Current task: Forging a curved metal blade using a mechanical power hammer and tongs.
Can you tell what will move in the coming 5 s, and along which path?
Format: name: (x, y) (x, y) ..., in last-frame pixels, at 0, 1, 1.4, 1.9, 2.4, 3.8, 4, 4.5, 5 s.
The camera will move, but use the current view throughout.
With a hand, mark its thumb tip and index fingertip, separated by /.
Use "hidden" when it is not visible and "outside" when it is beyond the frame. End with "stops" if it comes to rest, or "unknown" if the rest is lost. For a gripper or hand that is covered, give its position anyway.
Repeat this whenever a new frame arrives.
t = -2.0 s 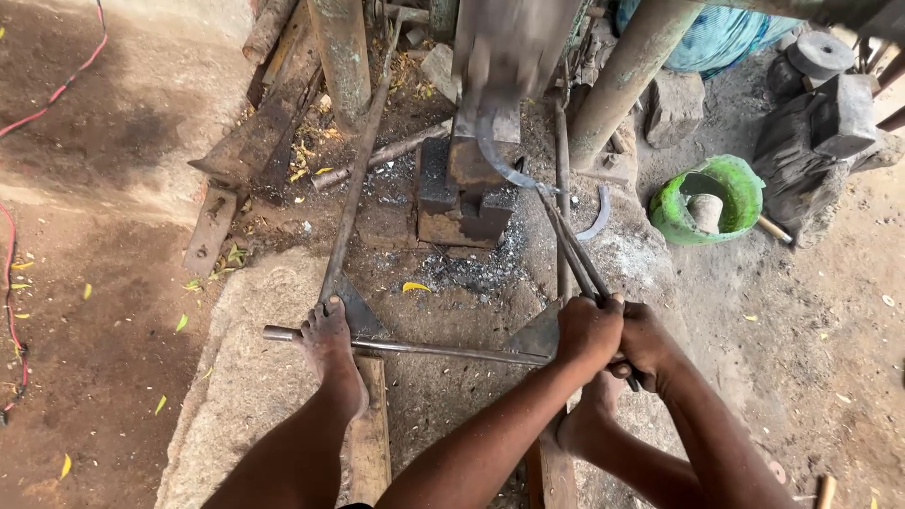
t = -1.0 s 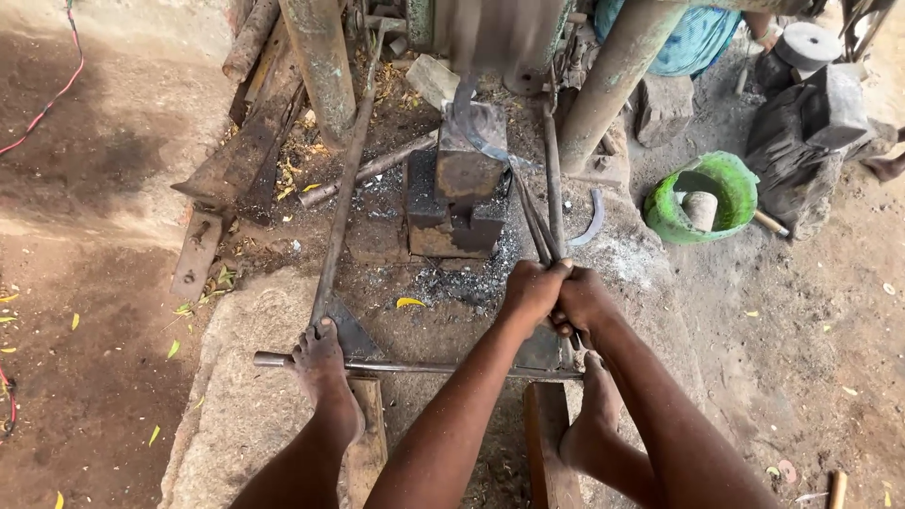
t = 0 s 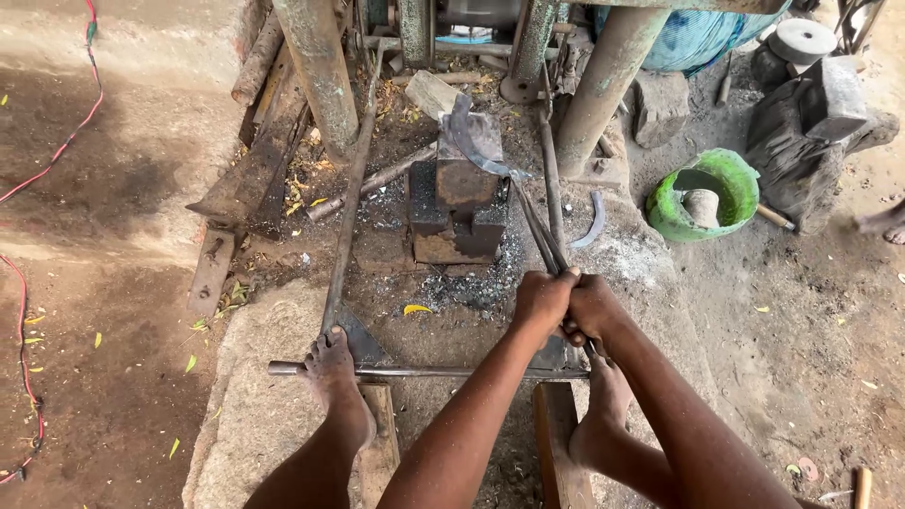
long metal tongs: (542, 236) (525, 224) (470, 264) (432, 274) (459, 260) (439, 242) (432, 237) (445, 237) (444, 234)
grey curved sickle blade: (471, 151) (475, 155) (409, 178) (427, 186) (461, 180) (439, 172) (449, 161) (452, 158) (443, 171)
left hand: (575, 270)/(575, 299) (525, 254)/(525, 281) (507, 284)/(524, 296) (462, 294)/(463, 302) (489, 282)/(479, 294) (466, 275)/(454, 294) (457, 264)/(457, 268) stops
right hand: (559, 292)/(560, 310) (532, 279)/(528, 280) (503, 333)/(501, 343) (468, 374)/(470, 360) (479, 333)/(483, 340) (462, 324)/(468, 321) (450, 313)/(457, 320) (458, 304)/(464, 305) (461, 304)/(462, 299)

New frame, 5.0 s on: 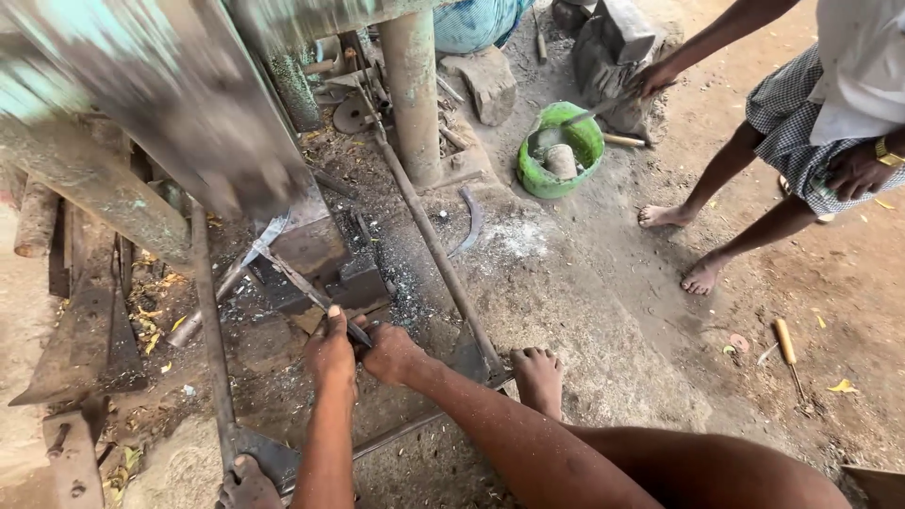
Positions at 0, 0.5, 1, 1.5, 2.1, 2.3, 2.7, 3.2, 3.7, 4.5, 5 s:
long metal tongs: (308, 290) (300, 301) (280, 326) (267, 349) (269, 355) (269, 353) (284, 332) (290, 323) (294, 313) (297, 295) (294, 291)
grey curved sickle blade: (274, 229) (272, 226) (268, 232) (262, 244) (266, 242) (266, 241) (281, 231) (283, 226) (283, 221) (276, 222) (267, 216)
left hand: (334, 310)/(345, 311) (324, 322)/(334, 340) (312, 352)/(324, 366) (296, 381)/(312, 396) (296, 389)/(311, 408) (297, 385)/(314, 399) (311, 368)/(325, 385) (315, 351)/(329, 364) (318, 338)/(332, 353) (325, 319)/(337, 338) (322, 306)/(327, 321)
right hand: (358, 350)/(360, 343) (336, 375)/(346, 372) (328, 408)/(335, 406) (304, 448)/(309, 441) (307, 451)/(306, 444) (311, 448)/(311, 443) (325, 429)/(329, 420) (328, 405)/(333, 403) (334, 394)/(340, 395) (344, 370)/(344, 367) (349, 355)/(355, 361)

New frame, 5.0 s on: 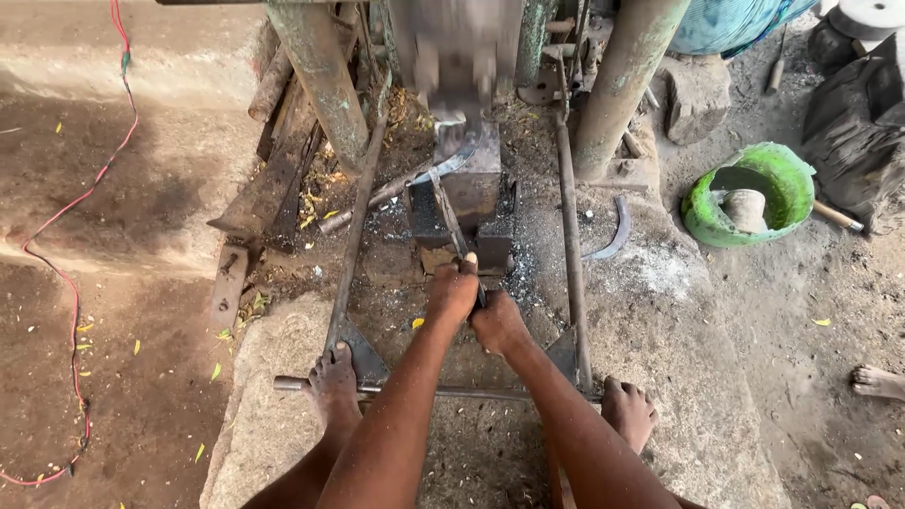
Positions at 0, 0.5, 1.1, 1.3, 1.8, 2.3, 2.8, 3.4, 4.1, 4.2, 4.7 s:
long metal tongs: (454, 230) (451, 225) (433, 247) (427, 249) (425, 260) hidden hidden (458, 267) (464, 262) (463, 260) (470, 257)
grey curved sickle blade: (461, 156) (458, 151) (450, 170) (452, 169) (450, 181) (427, 181) (452, 182) (481, 184) (486, 183) (488, 178) (496, 175)
left hand: (473, 254)/(469, 270) (474, 257)/(472, 277) (451, 280)/(446, 296) (446, 290)/(449, 306) (439, 298)/(440, 315) (429, 294)/(425, 291) (379, 306)/(375, 297) (481, 308)/(476, 323) (475, 298)/(477, 322) (476, 297)/(478, 316) (483, 291)/(482, 310)
right hand: (475, 308)/(477, 315) (478, 317)/(478, 324) (451, 333)/(451, 334) (447, 344)/(443, 347) (437, 352)/(436, 350) (417, 330)/(426, 336) (341, 334)/(349, 337) (473, 360)/(476, 358) (465, 352)/(462, 349) (466, 349)/(463, 347) (470, 346)/(472, 353)

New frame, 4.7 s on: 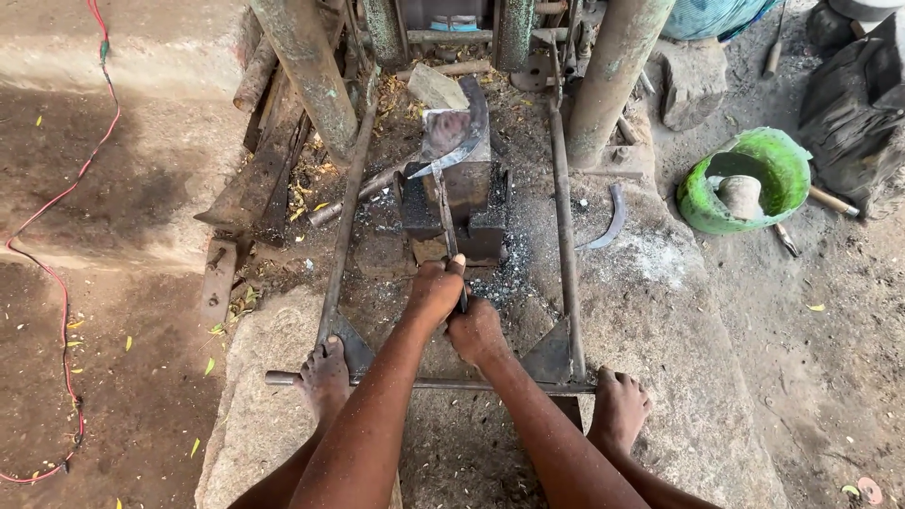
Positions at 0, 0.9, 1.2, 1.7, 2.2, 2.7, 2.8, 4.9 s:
long metal tongs: (448, 226) (433, 239) (430, 243) (424, 262) (431, 225) (429, 235) (426, 243) (654, 237)
grey curved sickle blade: (471, 143) (461, 156) (466, 158) (472, 161) (458, 140) (452, 158) (456, 156) (634, 220)
red-hot curved sickle blade: hidden hidden hidden hidden hidden (672, 240) (672, 240) (695, 174)
left hand: (462, 259)/(462, 279) (441, 279)/(442, 298) (434, 284)/(434, 300) (422, 299)/(425, 315) (436, 263)/(440, 280) (436, 275)/(439, 294) (433, 286)/(436, 301) (466, 260)/(529, 234)
right hand: (450, 314)/(453, 322) (431, 328)/(431, 326) (424, 333)/(423, 329) (409, 350)/(411, 342) (429, 309)/(430, 306) (427, 324)/(427, 320) (426, 335)/(427, 330) (636, 271)/(622, 264)

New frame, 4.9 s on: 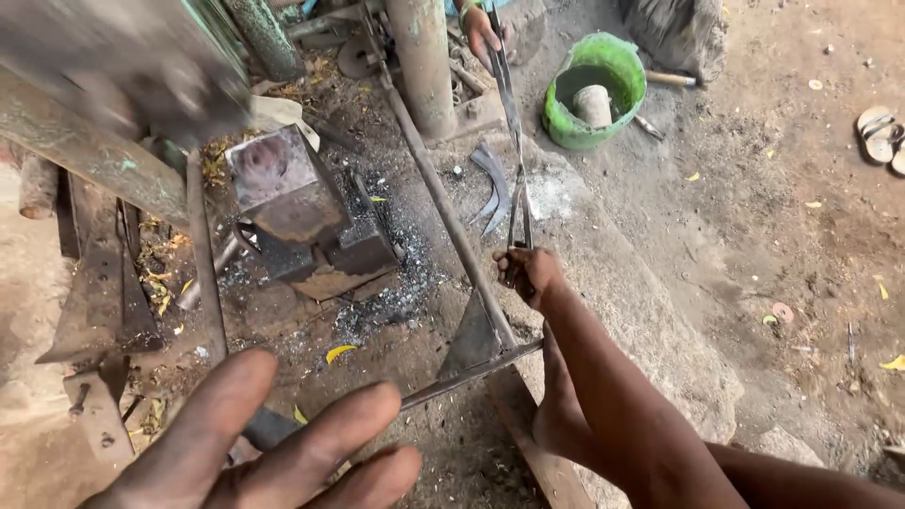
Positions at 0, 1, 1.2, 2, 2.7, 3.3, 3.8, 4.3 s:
long metal tongs: (520, 215) (429, 317) (421, 278) (380, 265) (370, 264) (370, 264) (376, 267) (379, 251)
red-hot curved sickle blade: (519, 153) (353, 251) (333, 204) (237, 233) (238, 236) (206, 228) (225, 212) (241, 207)
left hand: (104, 508)/(255, 374) (308, 481)/(276, 451) (243, 466)/(237, 455) (241, 448)/(244, 457) (245, 437)/(251, 441) outside outside (395, 321)/(362, 305)
right hand: (515, 255)/(502, 252) (477, 369)/(465, 355) (447, 323)/(434, 300) (419, 333)/(417, 301) (415, 309)/(410, 302) (388, 315)/(377, 310) (388, 318)/(391, 302) (399, 320)/(404, 301)

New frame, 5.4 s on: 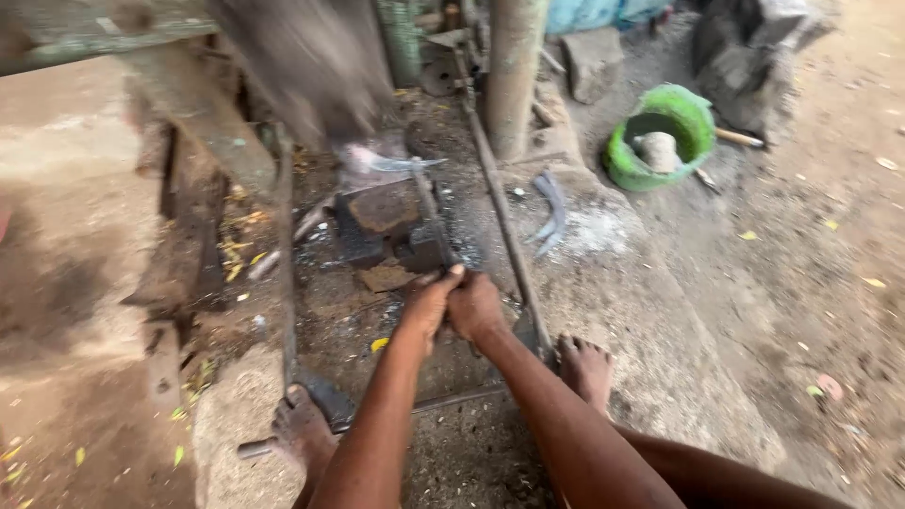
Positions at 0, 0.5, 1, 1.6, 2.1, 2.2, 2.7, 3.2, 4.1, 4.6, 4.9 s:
long metal tongs: (436, 226) (419, 223) (490, 236) (475, 255) (474, 260) (475, 260) (458, 247) (444, 241) (432, 229) (432, 228) (440, 231)
red-hot curved sickle blade: (379, 163) (412, 168) (440, 172) (366, 187) (362, 202) (366, 201) (353, 189) (346, 186) (338, 172) (332, 171) (336, 178)
left hand: (460, 268)/(467, 277) (431, 267)/(433, 266) (504, 288)/(509, 302) (514, 294)/(523, 300) (522, 302)/(524, 310) (524, 300)/(528, 309) (505, 286)/(512, 291) (484, 280)/(494, 286) (466, 264)/(477, 272) (472, 265)/(481, 273) (482, 264)/(495, 275)
right hand: (455, 284)/(452, 285) (512, 334)/(511, 324) (489, 332)/(497, 324) (502, 316)/(505, 326) (511, 329)/(512, 336) (512, 328)/(513, 335) (491, 310)/(494, 316) (471, 300)/(475, 309) (455, 288)/(458, 296) (462, 286)/(464, 296) (472, 288)/(479, 299)

